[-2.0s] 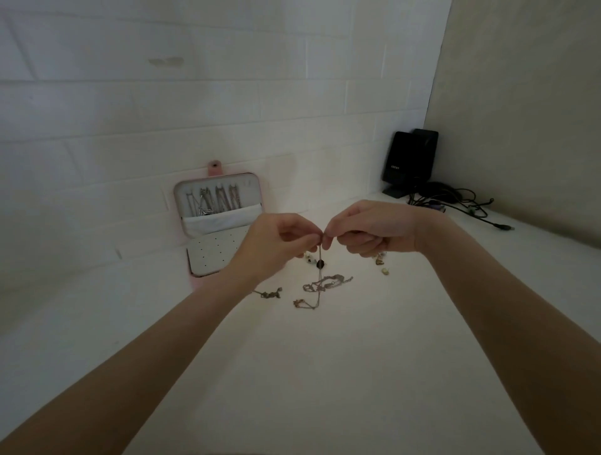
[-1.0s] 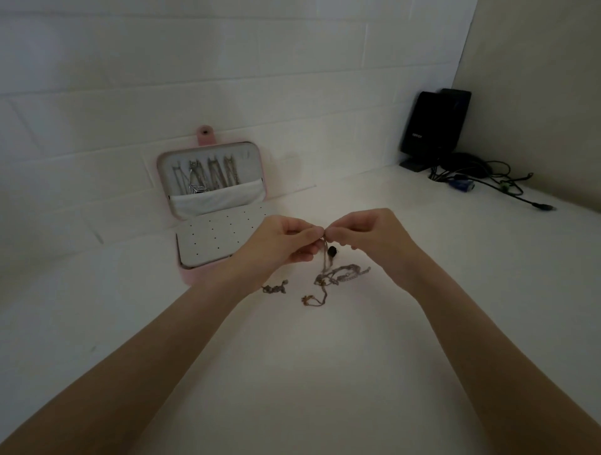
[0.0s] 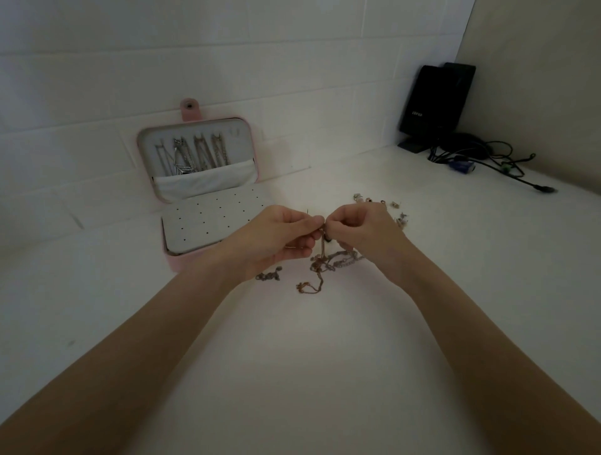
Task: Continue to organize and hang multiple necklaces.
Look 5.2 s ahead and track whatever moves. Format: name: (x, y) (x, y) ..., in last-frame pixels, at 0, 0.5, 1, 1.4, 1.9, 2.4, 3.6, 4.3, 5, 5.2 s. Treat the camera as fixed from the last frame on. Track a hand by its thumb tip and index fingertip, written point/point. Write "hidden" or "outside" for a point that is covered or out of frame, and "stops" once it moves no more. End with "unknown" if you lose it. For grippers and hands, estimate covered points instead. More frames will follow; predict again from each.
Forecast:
left hand: (323, 219)/(327, 235) (323, 219)/(331, 232) (329, 239)/(334, 242) (329, 219)/(327, 223) (316, 206)/(316, 210) (333, 231)/(335, 229) (334, 240)/(334, 243) (322, 225)/(314, 214) (316, 212)/(308, 205) (319, 216)/(312, 208)
right hand: (323, 228)/(322, 235) (324, 226)/(323, 232) (324, 235)/(327, 242) (327, 215)/(330, 223) (333, 211)/(330, 209) (332, 223)/(338, 235) (329, 238)/(319, 247) (327, 228)/(341, 226) (323, 223)/(320, 228) (327, 226)/(323, 228)

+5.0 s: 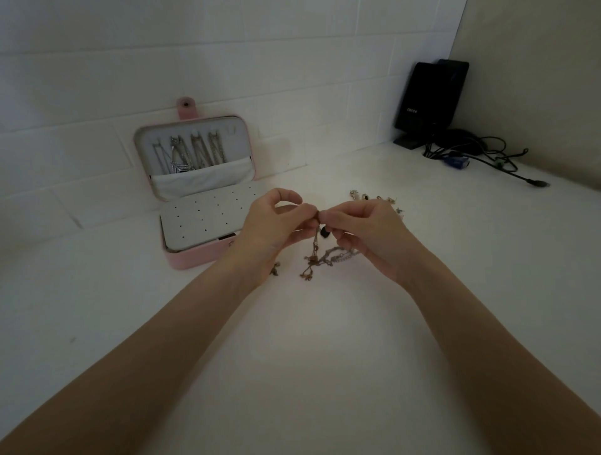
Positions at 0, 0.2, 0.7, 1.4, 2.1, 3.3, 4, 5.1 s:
thin gold necklace: (316, 244) (319, 244) (322, 249) (321, 247) (331, 242) (329, 234) (322, 225) (325, 236)
left hand: (313, 208)/(305, 201) (316, 212)/(309, 204) (317, 222)/(318, 223) (317, 224)/(316, 229) (315, 234)/(324, 234) (323, 216)/(330, 231) (308, 203)/(322, 222) (325, 219)/(325, 222)
right hand: (320, 218)/(317, 224) (323, 221)/(320, 224) (321, 223)/(320, 231) (323, 227)/(325, 240) (336, 217)/(343, 230) (342, 205)/(344, 211) (330, 215)/(332, 218) (326, 221)/(326, 222)

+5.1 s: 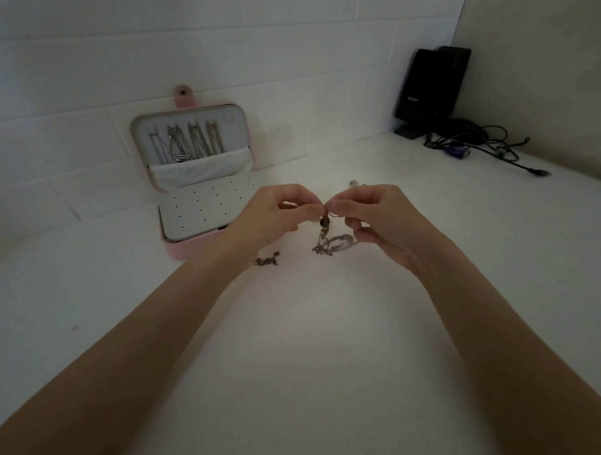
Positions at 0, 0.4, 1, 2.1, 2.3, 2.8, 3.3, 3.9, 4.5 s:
thin gold necklace: (325, 225) (324, 237) (319, 231) (319, 227) (318, 231) (324, 247) (322, 238) (325, 236) (327, 234)
left hand: (324, 208)/(324, 211) (326, 231)/(325, 226) (319, 214)/(315, 215) (319, 211)/(316, 212) (315, 213)/(316, 217) (325, 230)/(321, 227) (317, 220)/(312, 206) (317, 220)/(325, 225) (319, 220)/(322, 226)
right hand: (326, 210)/(326, 211) (322, 221)/(326, 227) (323, 213)/(323, 217) (326, 207)/(321, 211) (321, 213)/(322, 218) (326, 223)/(332, 226) (320, 225)/(325, 225) (328, 220)/(330, 226) (326, 218)/(330, 208)

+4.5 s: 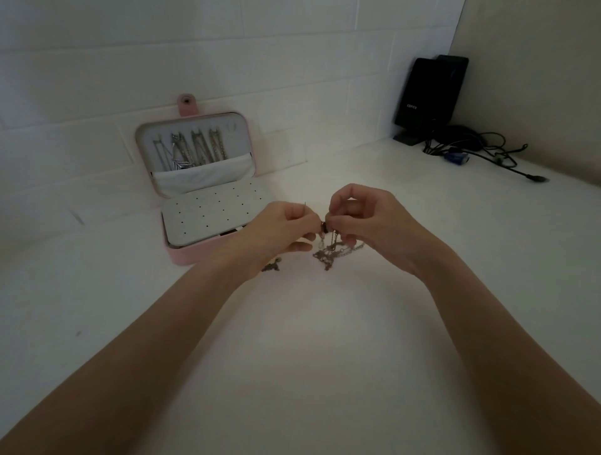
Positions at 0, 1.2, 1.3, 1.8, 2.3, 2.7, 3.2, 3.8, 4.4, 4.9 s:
thin gold necklace: (328, 240) (326, 246) (325, 246) (319, 241) (318, 238) (319, 235) (330, 242) (328, 231) (325, 219) (327, 217)
left hand: (320, 226)/(323, 232) (325, 234)/(323, 221) (325, 236)/(323, 222) (323, 221)/(317, 223) (321, 218)/(323, 225) (322, 213)/(324, 220) (331, 228)/(332, 240) (326, 218)/(328, 223) (321, 221)/(318, 226) (316, 209)/(316, 216)
right hand: (327, 224)/(331, 214) (328, 227)/(326, 232) (328, 227)/(326, 232) (321, 226)/(323, 227) (320, 222)/(320, 230) (321, 222)/(320, 221) (328, 224)/(338, 229) (334, 211)/(343, 212) (335, 205)/(342, 196) (334, 204)/(342, 194)

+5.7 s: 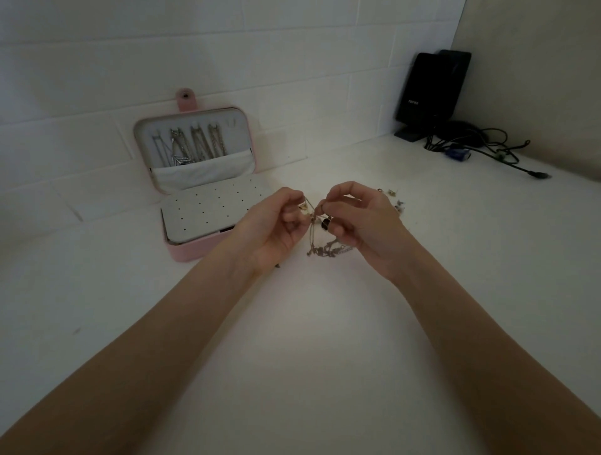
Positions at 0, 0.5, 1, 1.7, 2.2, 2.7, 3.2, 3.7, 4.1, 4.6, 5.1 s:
thin gold necklace: (314, 220) (321, 218) (321, 217) (325, 215) (322, 210) (331, 223) (330, 228) (320, 231) (315, 225) (323, 216) (313, 206)
left hand: (306, 193)/(299, 199) (310, 202)/(310, 210) (311, 200)/(312, 206) (315, 208)/(316, 215) (309, 196)/(311, 203) (323, 212)/(326, 215) (332, 214)/(332, 217) (322, 212)/(321, 218) (313, 208)/(313, 214) (318, 215)/(318, 220) (305, 178)/(302, 185)
right hand: (323, 208)/(331, 199) (338, 204)/(341, 198) (335, 203)/(338, 193) (347, 201)/(346, 190) (343, 191)/(347, 178) (335, 199)/(338, 187) (328, 199)/(329, 187) (326, 223)/(324, 225) (327, 228)/(332, 233) (354, 183)/(345, 193) (354, 177)/(346, 187)

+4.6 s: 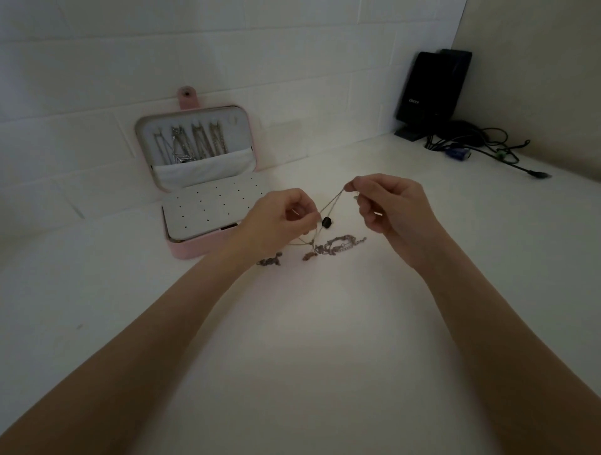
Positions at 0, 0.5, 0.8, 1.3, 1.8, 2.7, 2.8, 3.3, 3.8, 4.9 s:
thin gold necklace: (324, 214) (314, 204) (310, 206) (302, 156) (302, 103) (317, 144) (305, 178) (278, 182) (281, 117) (231, 84)
left hand: (319, 214)/(319, 218) (306, 176)/(303, 183) (306, 197)/(306, 197) (298, 177)/(312, 188) (287, 172)/(296, 178) (256, 170)/(268, 178) (244, 152)/(255, 161) (269, 108)/(279, 125) (214, 68)/(229, 75) (201, 145)/(217, 146)
right hand: (355, 181)/(346, 191) (355, 176)/(346, 185) (360, 174)/(357, 185) (328, 109)/(327, 116) (345, 0)/(340, 11) (381, 80)/(377, 76) (362, 128)/(358, 129) (297, 142)/(291, 152) (293, 129)/(280, 142) (212, 54)/(216, 46)

